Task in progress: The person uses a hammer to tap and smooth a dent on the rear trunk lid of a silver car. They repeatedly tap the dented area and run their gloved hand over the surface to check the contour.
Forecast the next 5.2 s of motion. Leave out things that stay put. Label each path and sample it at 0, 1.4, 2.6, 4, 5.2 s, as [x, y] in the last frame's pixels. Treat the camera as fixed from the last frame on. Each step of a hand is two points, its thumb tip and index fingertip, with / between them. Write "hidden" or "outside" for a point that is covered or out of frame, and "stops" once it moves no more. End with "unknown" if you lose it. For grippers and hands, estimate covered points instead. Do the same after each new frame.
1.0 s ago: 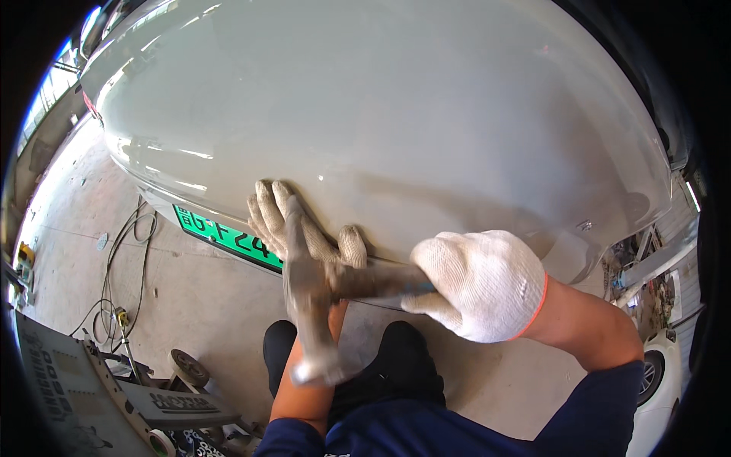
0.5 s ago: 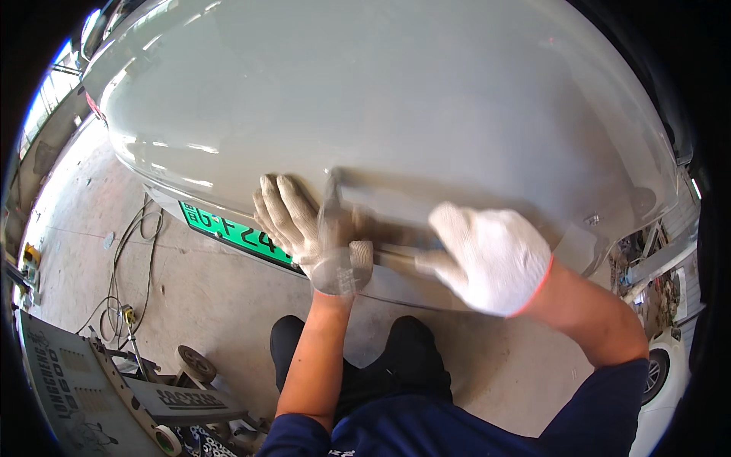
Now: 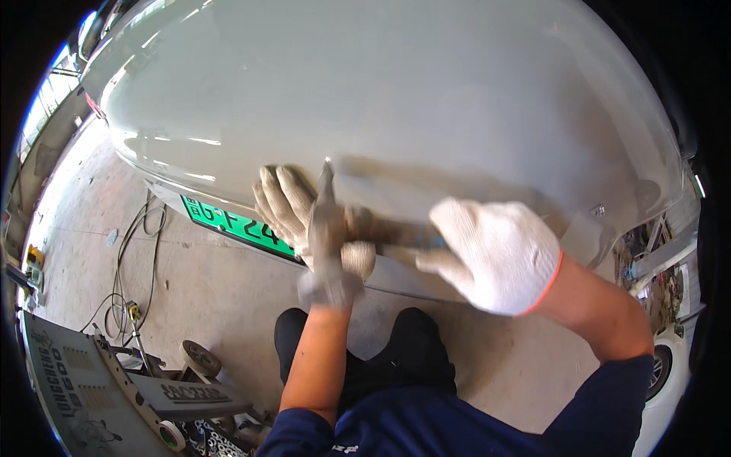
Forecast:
metal body hammer: [363, 230] [370, 212] [377, 233] [403, 258] [450, 372]
left hand: [345, 200]/[311, 168] [340, 206]/[300, 179] [342, 199]/[305, 167] [360, 208]/[309, 170] outside
right hand: [420, 258]/[449, 230] [423, 264]/[446, 230] [426, 272]/[453, 242] [388, 300]/[401, 273] [439, 386]/[445, 372]

